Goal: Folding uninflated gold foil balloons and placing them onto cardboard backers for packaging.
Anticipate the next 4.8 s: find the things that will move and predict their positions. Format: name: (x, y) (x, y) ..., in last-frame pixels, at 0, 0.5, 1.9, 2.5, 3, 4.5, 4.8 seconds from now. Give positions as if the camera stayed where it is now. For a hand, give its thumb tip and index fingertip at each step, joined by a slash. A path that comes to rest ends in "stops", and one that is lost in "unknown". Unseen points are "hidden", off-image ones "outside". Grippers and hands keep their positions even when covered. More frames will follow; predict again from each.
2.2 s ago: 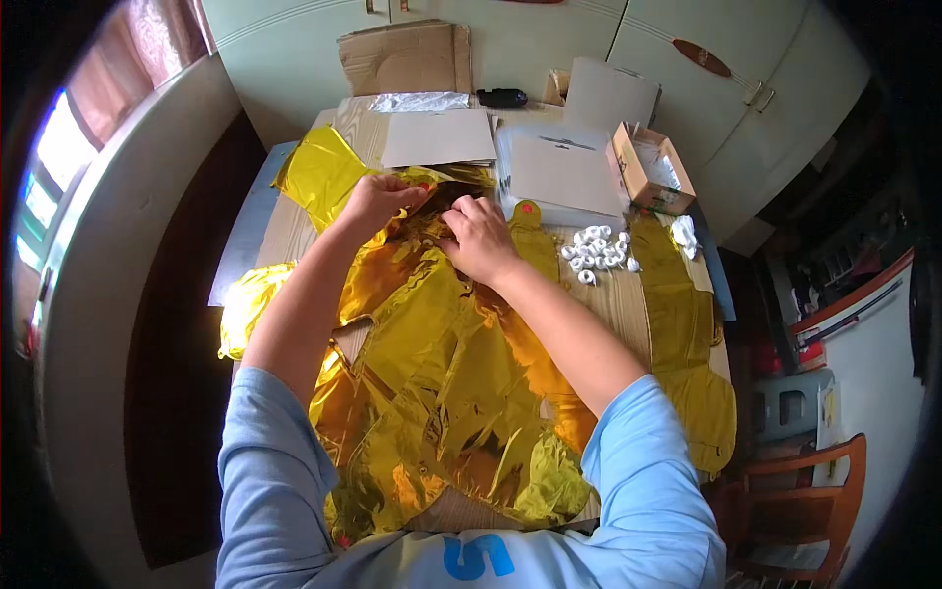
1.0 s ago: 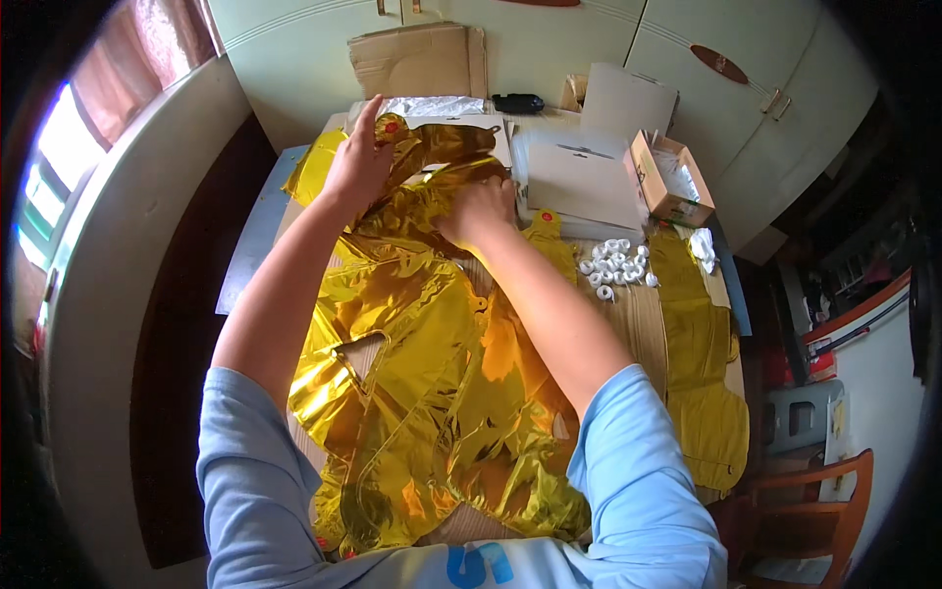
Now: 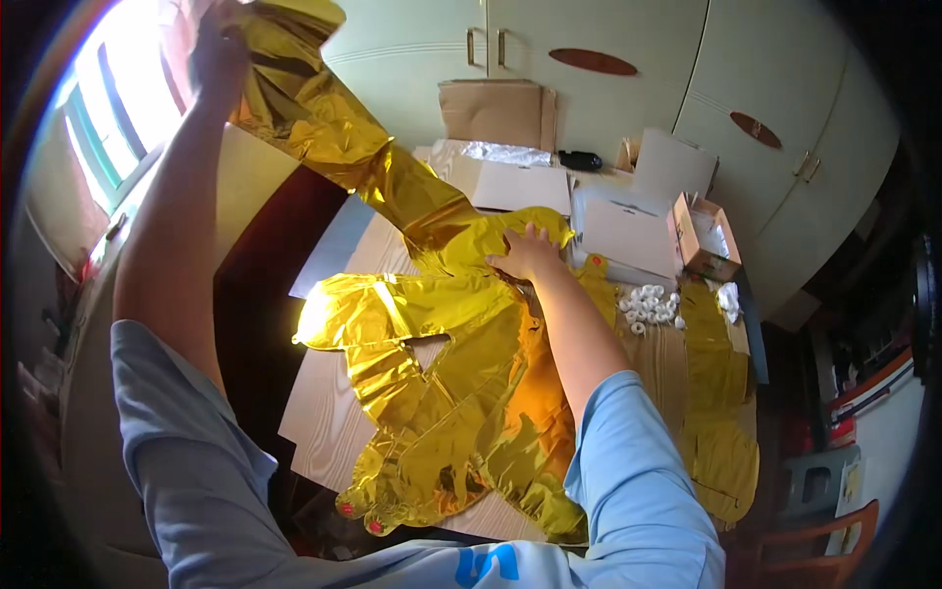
gold foil letter balloon: (327, 125) (209, 162) (735, 262) (728, 285) (577, 418) (583, 436) (581, 443)
left hand: (242, 22)/(226, 7) (153, 72)/(148, 51) (353, 156)/(328, 151) (534, 484)/(549, 432) (513, 486)/(527, 449) (509, 486)/(527, 441) unknown
right hand: (489, 260)/(510, 228) (486, 256)/(501, 232) (867, 259)/(865, 236) (852, 255)/(862, 214) (606, 514)/(600, 502) (584, 534)/(583, 518) (590, 534)/(591, 518)

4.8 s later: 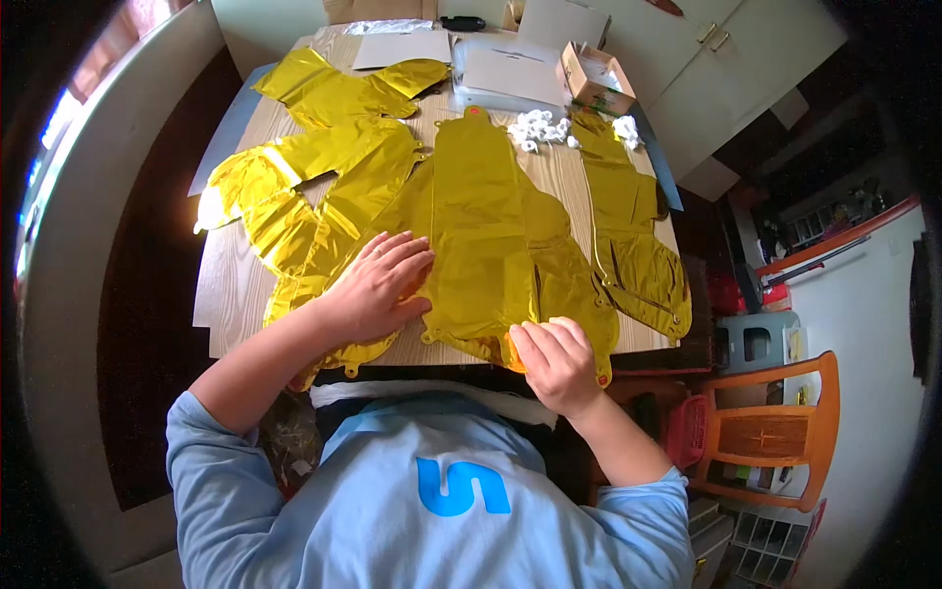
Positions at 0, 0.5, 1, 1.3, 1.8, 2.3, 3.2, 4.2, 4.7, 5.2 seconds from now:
gold foil letter balloon: (489, 243) (489, 254) (495, 262) (501, 261) (504, 244) (491, 250) (490, 241) (490, 248) (480, 247) (478, 245)
right hand: (523, 347)/(519, 327) (509, 374)/(507, 345) (560, 366)/(541, 376) (554, 361)/(548, 357) (563, 353)/(575, 352) (533, 344)/(535, 327) (517, 343)/(518, 307) (551, 323)/(547, 294) (530, 202)/(536, 195) (517, 225)/(513, 198)

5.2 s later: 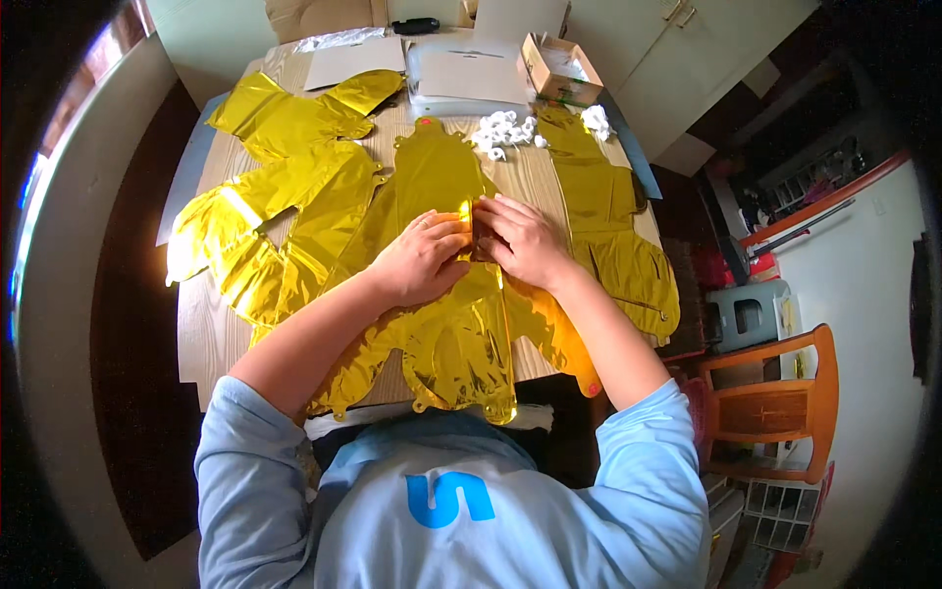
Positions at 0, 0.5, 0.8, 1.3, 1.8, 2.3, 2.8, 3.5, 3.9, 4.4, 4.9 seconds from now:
gold foil letter balloon: (449, 265) (448, 264) (449, 267) (452, 276) (459, 273) (462, 273) (456, 277) (453, 273) (452, 279) (443, 277) (441, 284)
gold foil letter balloon: (548, 324) (548, 324) (548, 324) (548, 324) (548, 324) (542, 304) (468, 307) (454, 315) (451, 308) (419, 303) (373, 314)
left hand: (463, 266)/(467, 242) (412, 258)/(415, 227) (398, 277)/(398, 234) (454, 267)/(463, 227) (452, 282)/(465, 241) (453, 283)/(465, 242) (430, 269)/(451, 238) (435, 254)/(453, 224) (483, 234)/(492, 210) (472, 218)/(478, 185) (321, 374)/(289, 361)
right hand: (487, 238)/(480, 210) (479, 255)/(479, 208) (480, 258)/(482, 207) (480, 260)/(479, 208) (487, 243)/(477, 207) (603, 353)/(618, 376) (471, 381)/(477, 368) (484, 278)/(485, 234) (481, 282)/(488, 234) (489, 347)/(489, 287) (488, 346)/(486, 290)

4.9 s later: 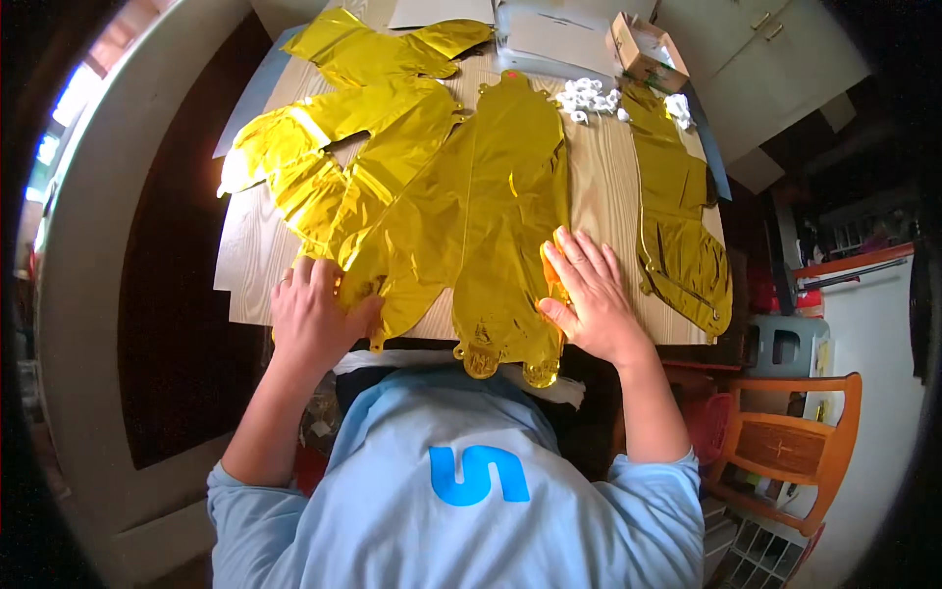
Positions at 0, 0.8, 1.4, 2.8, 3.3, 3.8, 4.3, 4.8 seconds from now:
gold foil letter balloon: (434, 243) (492, 251) (507, 267) hidden hidden hidden hidden hidden
left hand: (365, 299)/(334, 280) (438, 203)/(437, 163) (457, 275)/(471, 224) (465, 251)/(479, 191) (461, 268)/(483, 205) (466, 271)/(482, 207) (454, 266)/(476, 203) (456, 261)/(476, 197)
right hand: (542, 302)/(551, 245) (541, 304)/(550, 249) (563, 279)/(556, 242) (485, 331)/(483, 294) (555, 259)/(546, 224) (565, 260)/(552, 233) (458, 340)/(459, 300) (548, 288)/(549, 256)

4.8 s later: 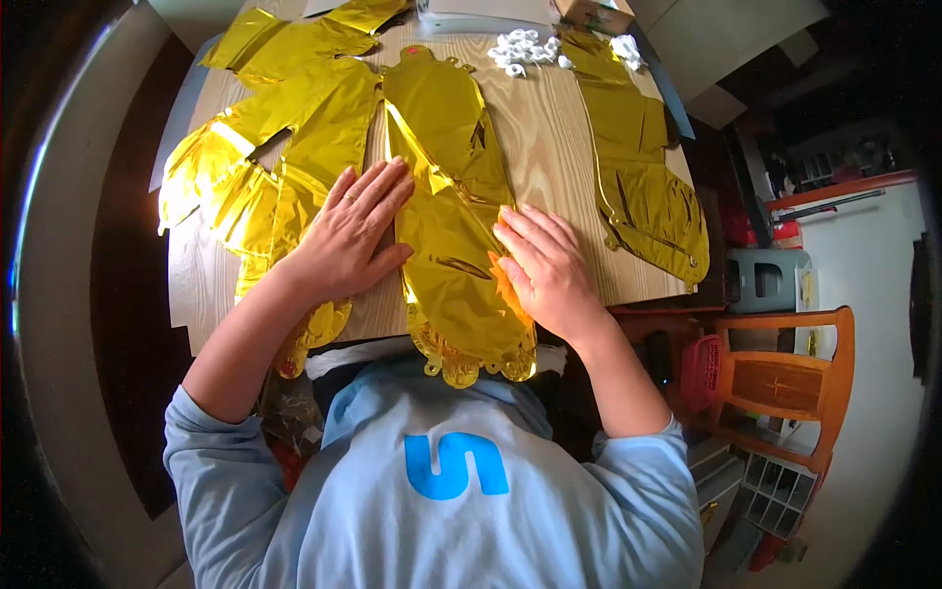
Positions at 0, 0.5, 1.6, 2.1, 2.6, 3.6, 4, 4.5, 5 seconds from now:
gold foil letter balloon: (452, 214) (449, 204) (466, 207) (465, 210) (453, 212) (454, 201) (450, 190) (447, 178) (445, 183)
cardboard backer printed FALL: (483, 6) (483, 6) (483, 6) (483, 6) (483, 6) (483, 6) (483, 6) outside outside
left hand: (401, 248)/(411, 177) (398, 244)/(406, 179) (446, 235)/(439, 163) (465, 202)/(468, 141) (484, 148)/(494, 108) (445, 223)/(435, 155) (342, 39)/(333, 26) (472, 25)/(460, 3) outside
right hand: (504, 261)/(500, 226) (420, 293)/(411, 260) (506, 218)/(506, 176) (499, 217)/(501, 170) (498, 220)/(496, 171) (483, 251)/(472, 204) (485, 254)/(479, 209) (485, 258)/(481, 214) (491, 246)/(492, 194)

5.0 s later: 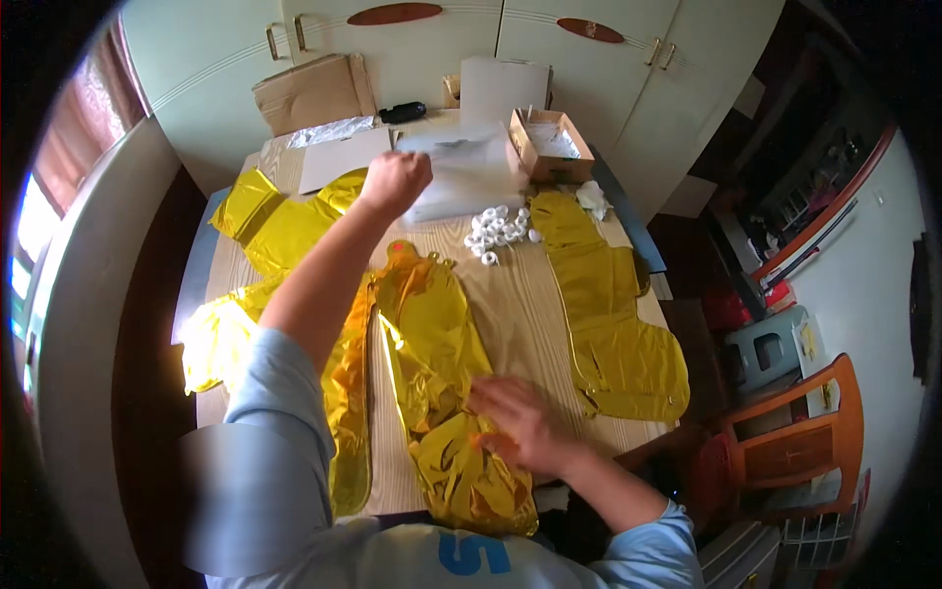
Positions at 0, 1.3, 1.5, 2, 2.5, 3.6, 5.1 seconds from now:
gold foil letter balloon: (439, 383) (461, 473) (467, 495) (477, 512) (446, 435) (477, 386) (442, 417)
cardboard backer printed FALL: (464, 162) (450, 416) (457, 437) (458, 440) (458, 437) (541, 362) (453, 438)
left hand: (427, 172)/(418, 173) (411, 497)/(424, 452) (416, 502)/(431, 474) (413, 496)/(417, 483) (417, 493)/(394, 439) (407, 513)/(385, 501) (411, 496)/(436, 479)
right hand: (483, 434)/(480, 388) (511, 495)/(500, 484) (511, 516)/(503, 507) (516, 480)/(520, 468) (477, 493)/(468, 471) (532, 454)/(536, 476) (483, 484)/(476, 463)

